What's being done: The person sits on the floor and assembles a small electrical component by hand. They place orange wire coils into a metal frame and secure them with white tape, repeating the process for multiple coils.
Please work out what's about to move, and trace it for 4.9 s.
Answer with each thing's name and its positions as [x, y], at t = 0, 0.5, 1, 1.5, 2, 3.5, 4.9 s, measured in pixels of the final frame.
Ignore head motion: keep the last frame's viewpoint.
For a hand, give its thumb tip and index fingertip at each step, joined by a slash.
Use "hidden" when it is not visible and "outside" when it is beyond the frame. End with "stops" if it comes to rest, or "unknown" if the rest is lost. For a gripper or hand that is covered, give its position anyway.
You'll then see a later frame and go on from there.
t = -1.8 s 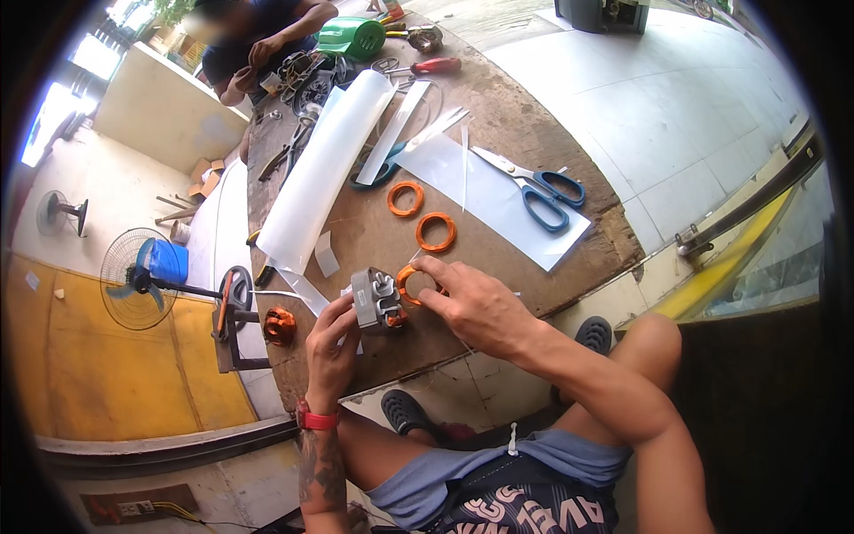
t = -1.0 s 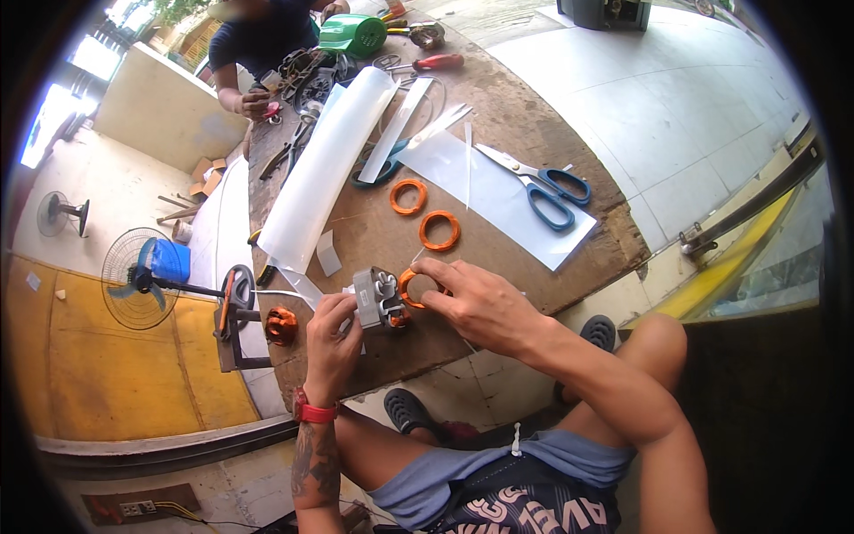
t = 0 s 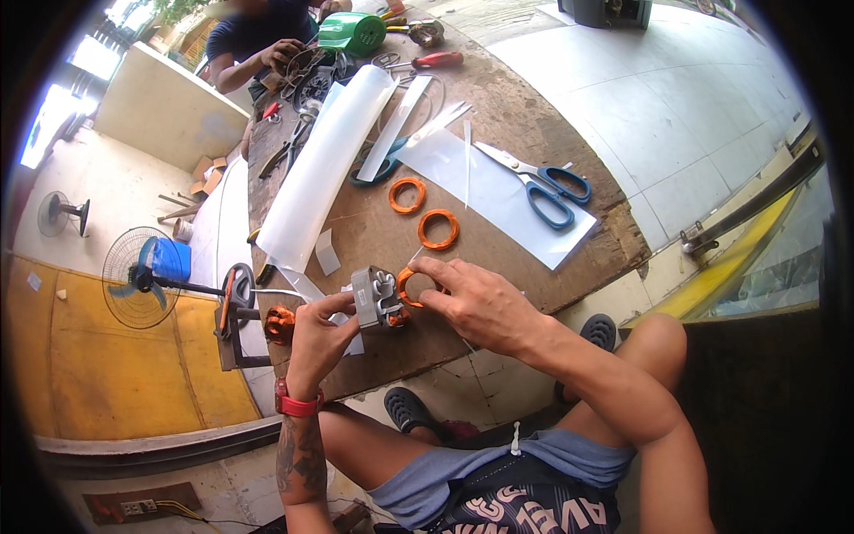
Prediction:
orange wire coil: [418, 287] [417, 288] [412, 289] [412, 289] [412, 287] [395, 299] [394, 298]
left hand: [362, 313]/[364, 295] [362, 315]/[365, 295] [361, 315]/[364, 294] [358, 311]/[363, 296] [357, 310]/[361, 291] [368, 326]/[378, 303] [376, 327]/[379, 302]
right hand: [441, 305]/[437, 297] [439, 307]/[434, 299] [435, 308]/[429, 299] [434, 309]/[429, 301] [437, 305]/[431, 298] [422, 316]/[414, 305] [426, 310]/[411, 302]

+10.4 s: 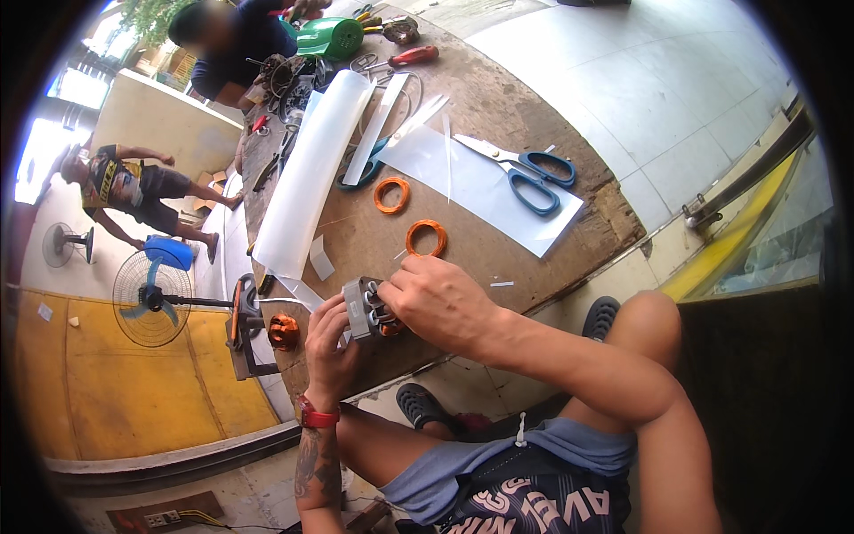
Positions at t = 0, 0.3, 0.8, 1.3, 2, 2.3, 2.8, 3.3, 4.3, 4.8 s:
left hand: [357, 331]/[357, 309] [353, 323]/[348, 298] [349, 330]/[352, 306] [374, 323]/[366, 304] [369, 319]/[362, 298] [366, 316]/[355, 293] stops
right hand: [397, 302]/[397, 296] [393, 306]/[395, 298] [394, 304]/[393, 296] [394, 306]/[398, 302] [393, 305]/[390, 294] [390, 305]/[385, 293] [390, 291]/[390, 277] [391, 291]/[389, 277] [390, 294]/[390, 281] [391, 302]/[387, 289]

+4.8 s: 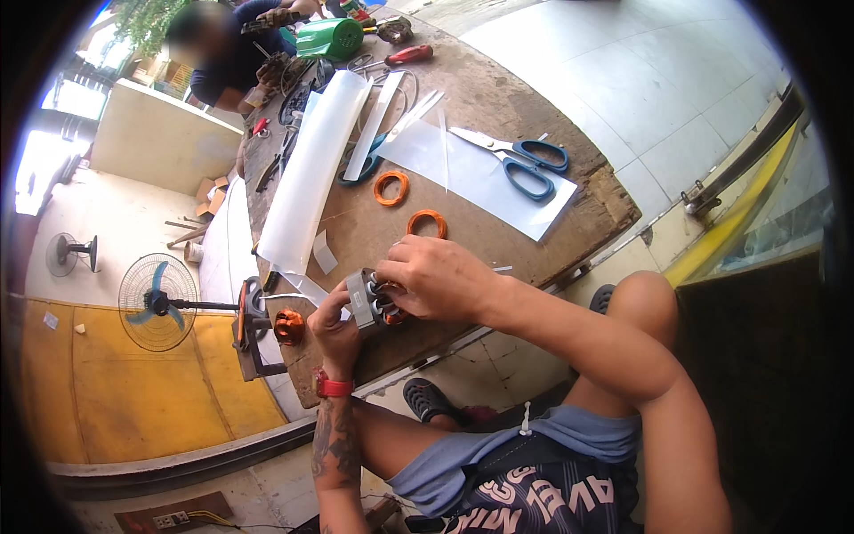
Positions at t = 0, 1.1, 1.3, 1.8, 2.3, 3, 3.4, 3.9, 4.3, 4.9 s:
left hand: [369, 305]/[358, 288] [377, 306]/[368, 285] [378, 308]/[369, 286] [368, 304]/[363, 285] [360, 304]/[362, 288] [363, 335]/[362, 312] [362, 330]/[362, 302] [366, 332]/[364, 294] [366, 333]/[364, 296] [367, 329]/[374, 296]
right hand: [394, 292]/[389, 279] [393, 293]/[394, 288] [391, 293]/[393, 288] [393, 292]/[391, 280] [395, 289]/[392, 275] [406, 311]/[404, 293] [400, 307]/[401, 286] [398, 308]/[400, 287] [394, 308]/[397, 288] [404, 307]/[397, 296]

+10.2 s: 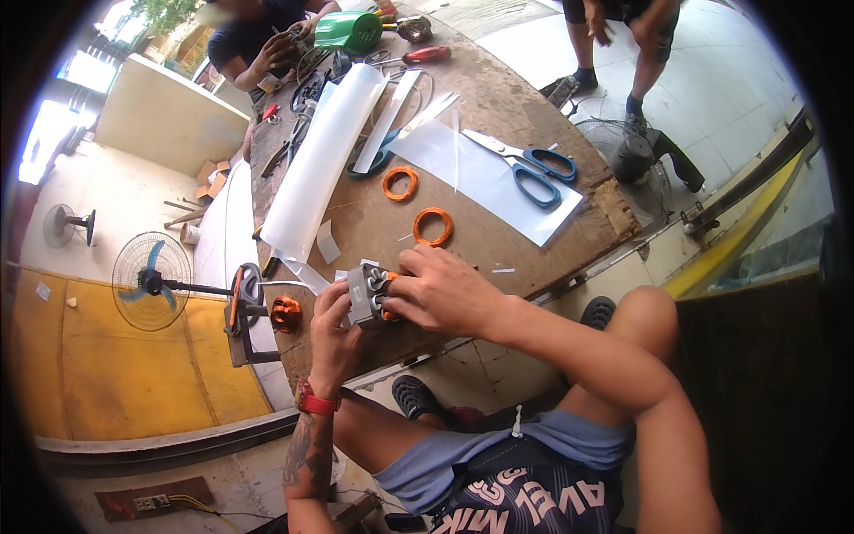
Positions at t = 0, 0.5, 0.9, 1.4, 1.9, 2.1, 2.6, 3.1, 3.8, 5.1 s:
gray metal stator frame: [366, 294] [367, 298] [369, 293] [373, 295] [374, 291] [370, 280] [377, 279] [377, 280] [367, 309] [363, 304]
orange wire coil: [390, 278] [390, 279] [392, 278] [394, 280] [394, 276] [390, 271] [380, 261] [379, 263] [390, 295] [386, 287]
left hand: [360, 321]/[361, 290] [357, 319]/[368, 294] [359, 321]/[362, 298] [369, 338]/[365, 309] [382, 336]/[344, 278] [385, 302]/[356, 250] [351, 255]/[341, 258] [356, 262]/[340, 259] [380, 354]/[346, 289] [367, 346]/[353, 322]
right hand: [406, 300]/[401, 292] [403, 305]/[396, 301] [407, 303]/[399, 296] [429, 310]/[400, 288] [423, 322]/[403, 276] [413, 333]/[399, 270] [378, 307]/[396, 262] [387, 308]/[392, 262] [416, 280]/[415, 269] [398, 335]/[388, 317]

